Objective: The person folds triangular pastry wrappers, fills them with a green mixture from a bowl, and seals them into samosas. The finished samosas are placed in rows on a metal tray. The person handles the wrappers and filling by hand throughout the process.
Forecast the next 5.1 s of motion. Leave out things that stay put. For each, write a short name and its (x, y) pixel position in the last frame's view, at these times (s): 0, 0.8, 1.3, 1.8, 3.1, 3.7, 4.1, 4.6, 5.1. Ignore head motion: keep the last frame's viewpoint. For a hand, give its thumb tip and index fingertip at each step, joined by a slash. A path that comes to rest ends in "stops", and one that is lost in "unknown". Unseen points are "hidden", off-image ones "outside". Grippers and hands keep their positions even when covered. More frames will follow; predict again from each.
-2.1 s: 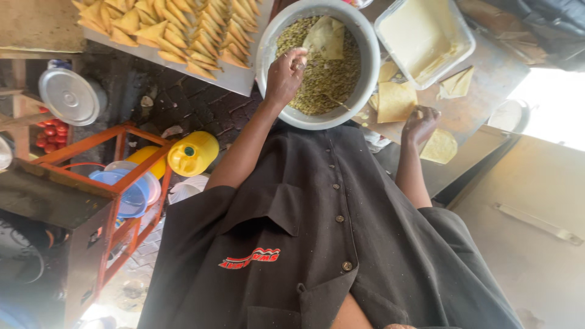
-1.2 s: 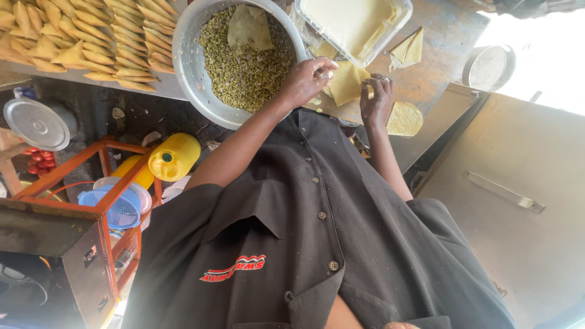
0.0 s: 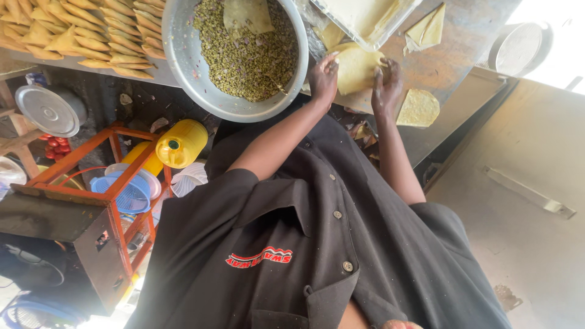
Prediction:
pale yellow pastry wrapper: (356, 70) (360, 61) (357, 65) (361, 67) (367, 68) (374, 64) (372, 55) (364, 62) (405, 45)
left hand: (339, 62)/(338, 52) (334, 80)/(346, 67) (336, 82)/(341, 76) (339, 72)/(344, 76) (341, 62)/(347, 60) (342, 66)/(354, 58) (352, 57)/(353, 49) (347, 49)/(344, 42) (330, 70)/(331, 58)
right hand: (377, 68)/(384, 59) (379, 68)/(376, 45) (370, 11)/(367, 6) (376, 79)/(369, 64) (354, 92)/(356, 68) (380, 73)/(388, 68) (359, 82)/(366, 68) (349, 85)/(360, 75) (391, 62)/(399, 51)

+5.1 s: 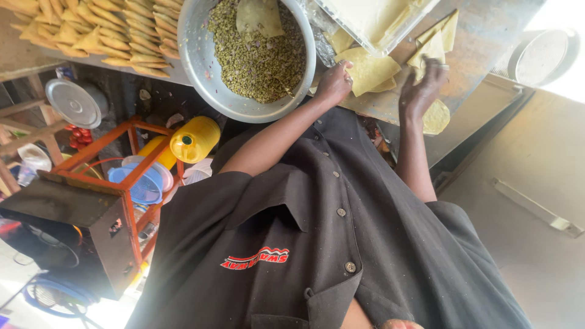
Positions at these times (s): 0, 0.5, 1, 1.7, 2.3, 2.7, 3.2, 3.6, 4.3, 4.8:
pale yellow pastry wrapper: (369, 71) (367, 66) (369, 69) (361, 84) (369, 82) (372, 83) (359, 70) (353, 64) (368, 55) (364, 65)
left hand: (348, 77)/(350, 65) (354, 80)/(358, 72) (356, 74)/(355, 64) (350, 88)/(356, 78) (347, 77)/(350, 65) (359, 74)/(362, 64) (339, 61)/(339, 54) (327, 58)/(328, 50) (346, 75)/(354, 68) (338, 88)/(351, 73)
right hand: (412, 72)/(421, 61) (384, 75)/(390, 70) (371, 74)/(376, 63) (357, 99)/(363, 73) (387, 91)/(392, 82) (395, 86)/(400, 76) (384, 73)/(394, 60) (379, 72)/(385, 57) (372, 74)/(364, 49) (379, 10)/(377, 3)

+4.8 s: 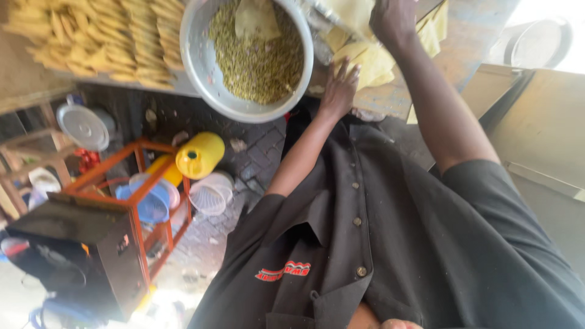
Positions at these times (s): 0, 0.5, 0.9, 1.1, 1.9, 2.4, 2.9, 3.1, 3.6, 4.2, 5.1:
pale yellow pastry wrapper: (369, 64) (366, 62) (362, 68) (365, 72) (365, 69) (366, 63) (363, 66) (365, 65) (367, 59) (367, 65) (419, 53)
left hand: (345, 89)/(357, 73) (346, 77)/(354, 72) (340, 79)/(346, 81) (343, 80)/(345, 83) (350, 64)/(344, 70) (342, 68)/(345, 70) (339, 62)/(354, 54) (343, 61)/(356, 50) (360, 49)/(350, 47) (330, 65)/(326, 55) (370, 82)/(367, 70)

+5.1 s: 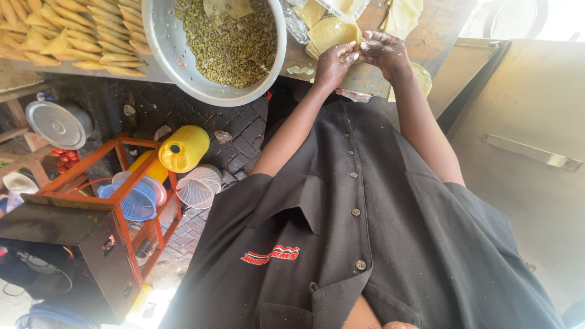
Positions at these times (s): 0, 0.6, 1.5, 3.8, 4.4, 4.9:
pale yellow pastry wrapper: (335, 36) (334, 35) (346, 42) (362, 41) (355, 40) (361, 39)
left hand: (356, 53)/(352, 41) (351, 52)/(346, 46) (296, 83)/(295, 79) (348, 57)/(351, 52) (336, 58)/(339, 60) (338, 53)/(343, 44)
right hand: (368, 43)/(366, 36) (358, 50)/(361, 39) (376, 37)/(379, 30) unknown

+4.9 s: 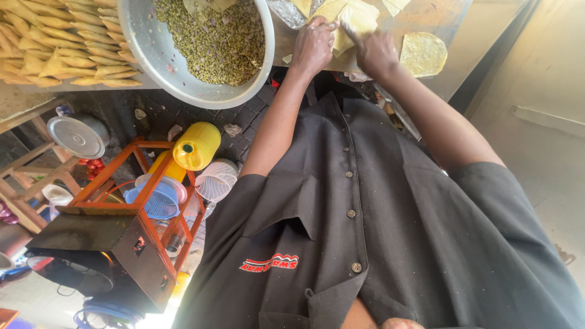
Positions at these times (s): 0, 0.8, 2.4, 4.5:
pale yellow pastry wrapper: (351, 21) (353, 25) (363, 3) (393, 7)
left hand: (327, 40)/(332, 29) (334, 28)/(339, 12) (326, 41)/(328, 37) (331, 52)/(331, 47)
right hand: (363, 48)/(344, 23) (364, 29)/(373, 25) (362, 11)/outside unknown

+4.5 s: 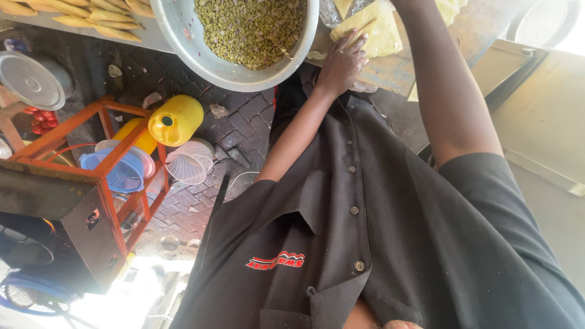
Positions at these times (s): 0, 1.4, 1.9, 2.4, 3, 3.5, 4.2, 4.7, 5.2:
pale yellow pastry wrapper: (375, 32) (374, 42) (376, 37) (378, 43) (380, 38) (400, 28) (428, 37) stops
pale yellow pastry wrapper: hidden hidden hidden hidden hidden (360, 39) (351, 45) stops
left hand: (364, 59)/(363, 54) (346, 52)/(350, 58) (357, 46)/(366, 31) (374, 26)/(366, 22) (366, 19)/(363, 15) (333, 59)/(337, 51) (333, 62)/(332, 55) (332, 65)/(329, 56) (339, 66)/(334, 55)

